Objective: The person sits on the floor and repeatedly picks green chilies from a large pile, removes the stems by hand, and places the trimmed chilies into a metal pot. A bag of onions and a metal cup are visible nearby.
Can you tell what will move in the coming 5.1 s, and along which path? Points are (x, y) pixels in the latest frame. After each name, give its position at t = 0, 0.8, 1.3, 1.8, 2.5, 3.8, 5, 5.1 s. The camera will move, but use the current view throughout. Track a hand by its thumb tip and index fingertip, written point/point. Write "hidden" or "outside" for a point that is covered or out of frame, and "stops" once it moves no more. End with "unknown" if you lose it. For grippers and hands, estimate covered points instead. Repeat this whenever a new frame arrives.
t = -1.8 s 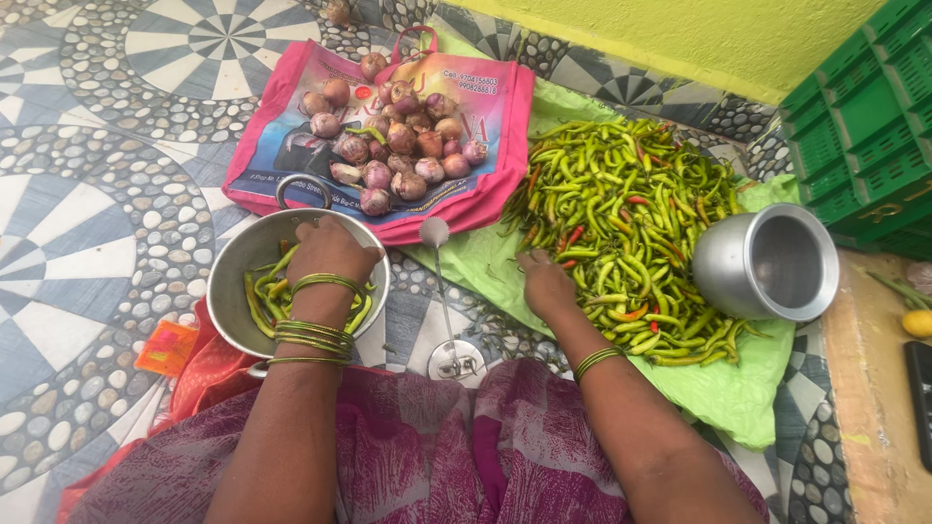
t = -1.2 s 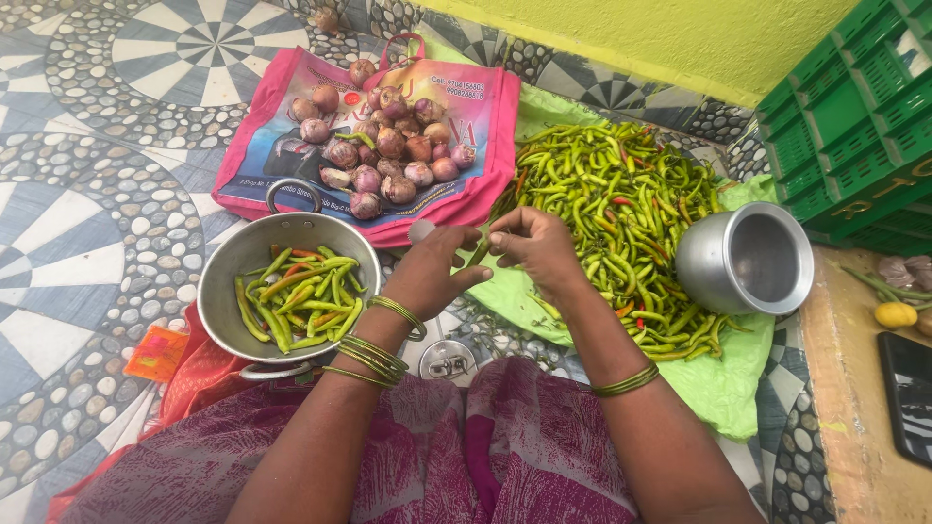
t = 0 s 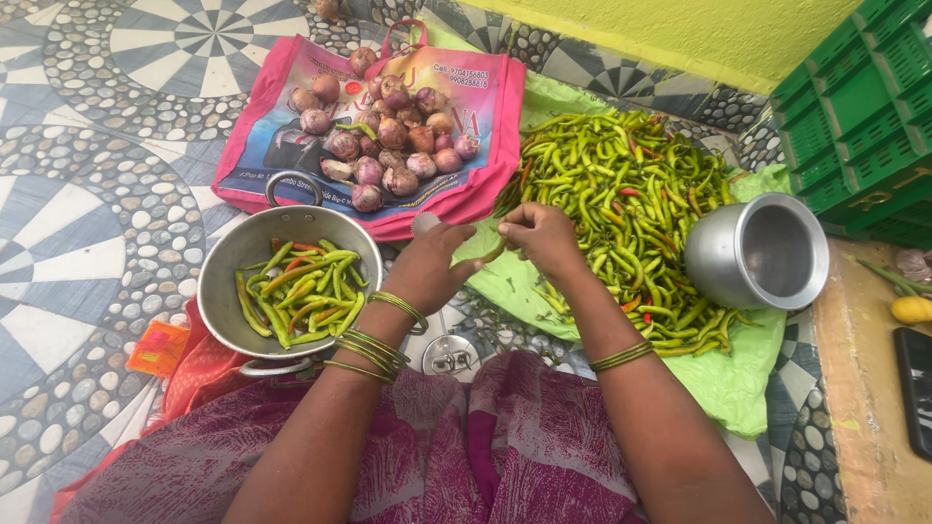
green chili: hidden hidden hidden (490, 280) (513, 274) hidden hidden hidden
left hand: (481, 262)/(473, 227) (372, 244)/(352, 239) (419, 238)/(391, 222) (482, 265)/(473, 267) (520, 287)/(506, 275) (473, 244)/(469, 237) (439, 234)/(443, 232) (482, 263)/(481, 260)
right hand: (503, 230)/(507, 230) (505, 300)/(504, 281) (555, 312)/(558, 301) (497, 287)/(491, 284) (513, 240)/(511, 250) (474, 271)/(482, 265) (511, 249)/(515, 252) (503, 248)/(505, 255)

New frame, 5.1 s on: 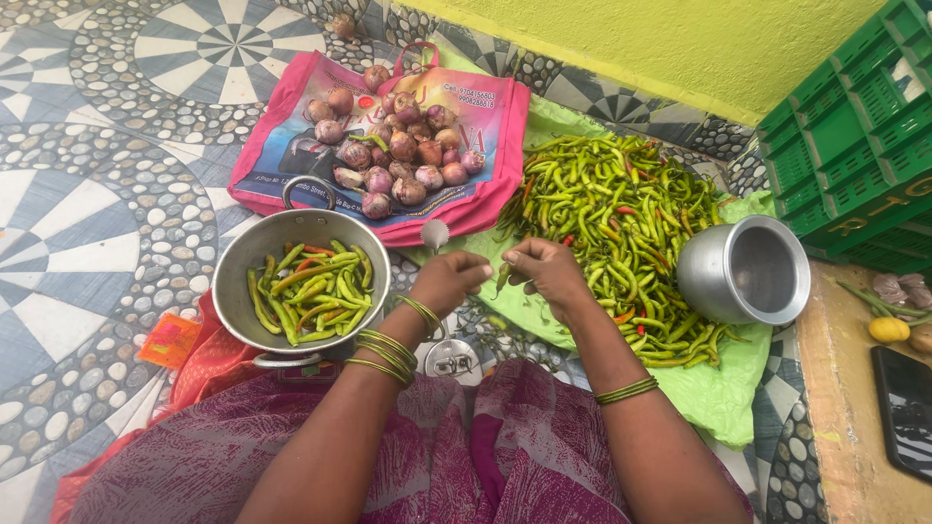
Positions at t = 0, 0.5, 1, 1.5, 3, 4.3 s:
green chili: (504, 274) (477, 245) (459, 266) hidden hidden hidden
green chili: hidden (476, 342) (476, 342) hidden (477, 274) hidden
left hand: (488, 270)/(487, 267) (477, 253)/(478, 251) (454, 249)/(464, 259) (322, 236)/(360, 240) (472, 267)/(470, 261) (346, 250)/(364, 249)
right hand: (509, 257)/(510, 264) (478, 276)/(473, 274) (463, 281)/(468, 282) (475, 354)/(478, 344) (470, 288)/(474, 272) (558, 299)/(550, 289)

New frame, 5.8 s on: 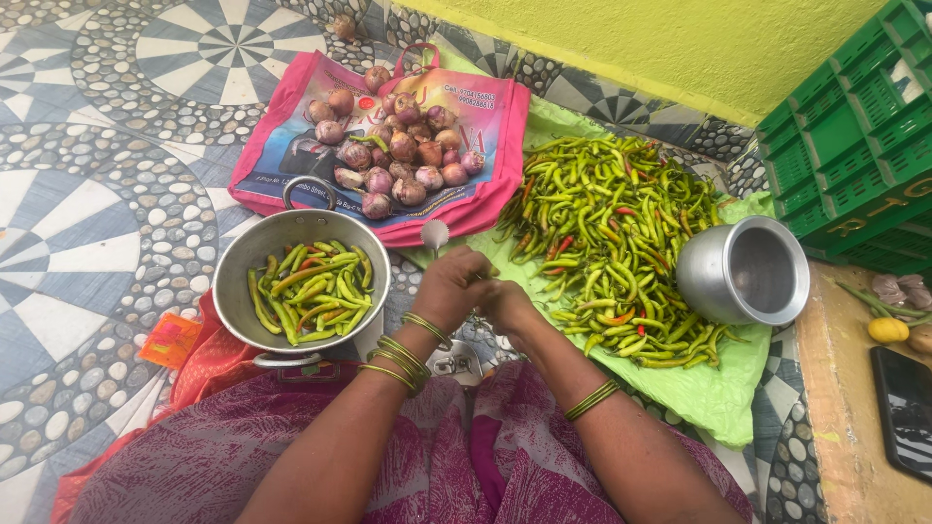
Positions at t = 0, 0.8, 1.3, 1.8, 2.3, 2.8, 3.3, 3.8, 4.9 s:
long green chili: hidden hidden (443, 237) (463, 231) hidden hidden hidden hidden hidden
green chili: hidden hidden hidden hidden hidden (486, 268) (470, 290) (483, 269) (479, 273)
left hand: (492, 285)/(485, 276) (364, 225)/(373, 229) (445, 230)/(446, 232) (471, 241)/(459, 239) (366, 239)/(388, 249) (474, 269)/(474, 270) (471, 272)/(470, 268) (483, 282)/(478, 255) (477, 282)/(469, 264)
right hand: (480, 295)/(471, 299) (556, 266)/(560, 255) (451, 273)/(445, 268) (469, 290)/(474, 304) (529, 303)/(532, 296) (494, 265)/(501, 262) (486, 282)/(482, 277) (491, 263)/(495, 268) (482, 263)/(485, 269)

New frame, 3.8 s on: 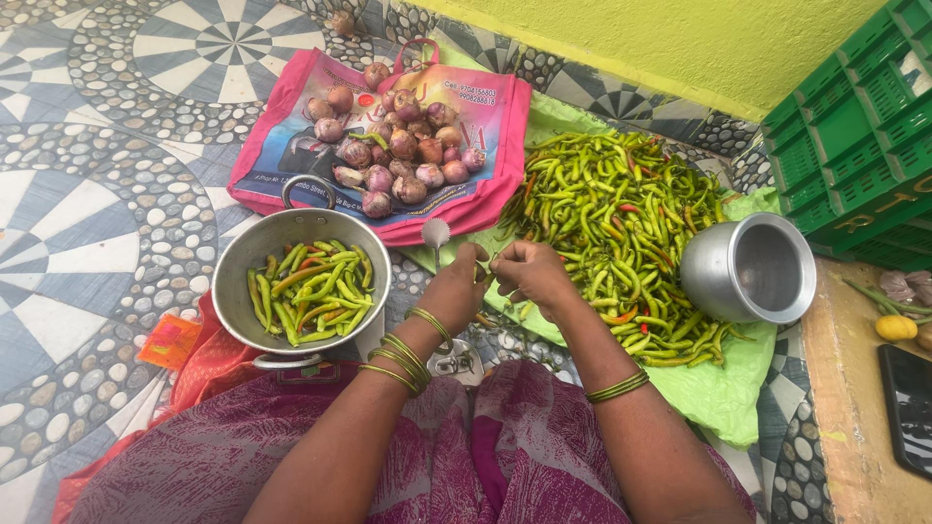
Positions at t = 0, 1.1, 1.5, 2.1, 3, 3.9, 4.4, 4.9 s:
left hand: (485, 281)/(480, 254) (479, 281)/(471, 264) (476, 285)/(478, 278) (359, 262)/(354, 258) (483, 299)/(475, 287) (446, 294)/(429, 255) (494, 305)/(482, 281) (460, 280)/(452, 276)
right hand: (493, 262)/(497, 267) (483, 262)/(487, 268) (483, 267)/(490, 272) (471, 314)/(476, 310) (493, 267)/(508, 273) (516, 300)/(515, 299) (500, 276)/(507, 269) (502, 260)/(501, 277)

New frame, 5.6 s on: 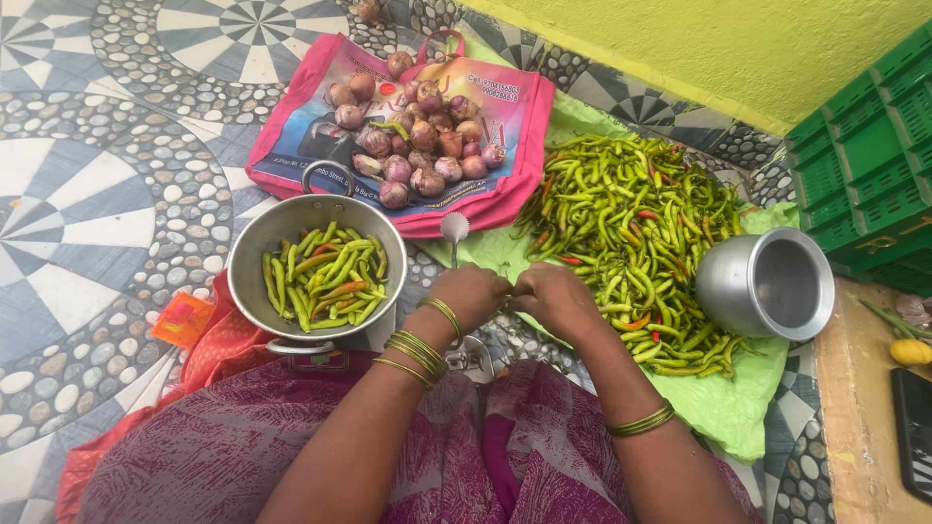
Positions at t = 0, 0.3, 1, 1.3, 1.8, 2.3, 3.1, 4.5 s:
handful of green chilies: hidden hidden (632, 285) (612, 271) (538, 263) hidden hidden hidden
left hand: (501, 302)/(501, 295) (501, 295)/(494, 303) (341, 222)/(332, 233) (376, 215)/(339, 240) (374, 217)/(334, 239) (396, 218)/(375, 221) (485, 240)/(486, 256) (483, 261)/(476, 239)
right hand: (510, 308)/(522, 304) (508, 284)/(515, 284) (614, 299)/(683, 287) (593, 290)/(634, 256) (549, 255)/(553, 232) (535, 284)/(545, 276) (493, 277)/(496, 274) (512, 234)/(509, 230)

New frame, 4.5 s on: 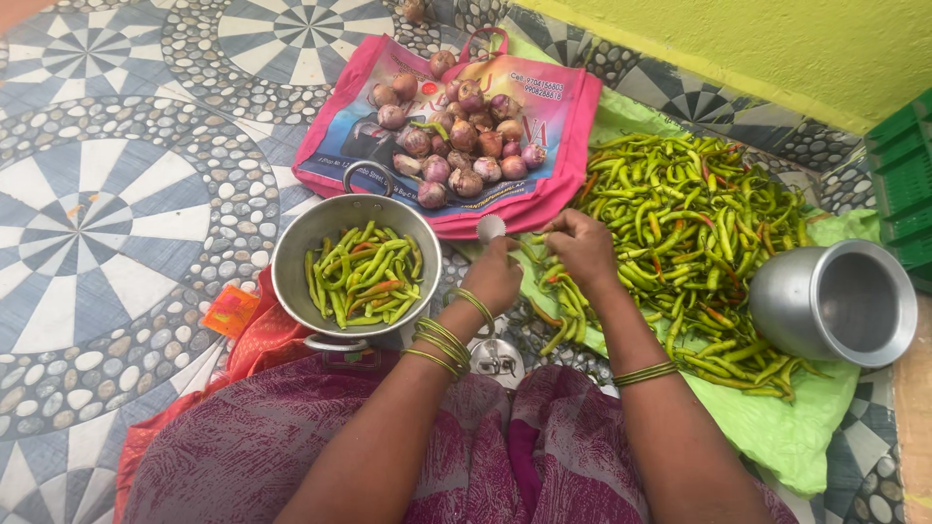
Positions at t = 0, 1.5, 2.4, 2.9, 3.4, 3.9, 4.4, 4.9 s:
yellow-orange chili: hidden hidden hidden (555, 265) (518, 227) (429, 206) (328, 254) (328, 254)
left hand: (519, 265)/(513, 243) (550, 297)/(542, 296) (530, 262)/(528, 251) (513, 240)/(509, 253) (517, 241)/(515, 256) (423, 199)/(443, 208) (392, 210)/(408, 215) (428, 215)/(433, 220)
right hand: (551, 239)/(547, 234) (558, 275)/(558, 277) (553, 264)/(554, 278) (555, 287)/(564, 279) (528, 276)/(533, 270) (542, 298)/(550, 294) (515, 262)/(510, 258) (581, 258)/(582, 251)

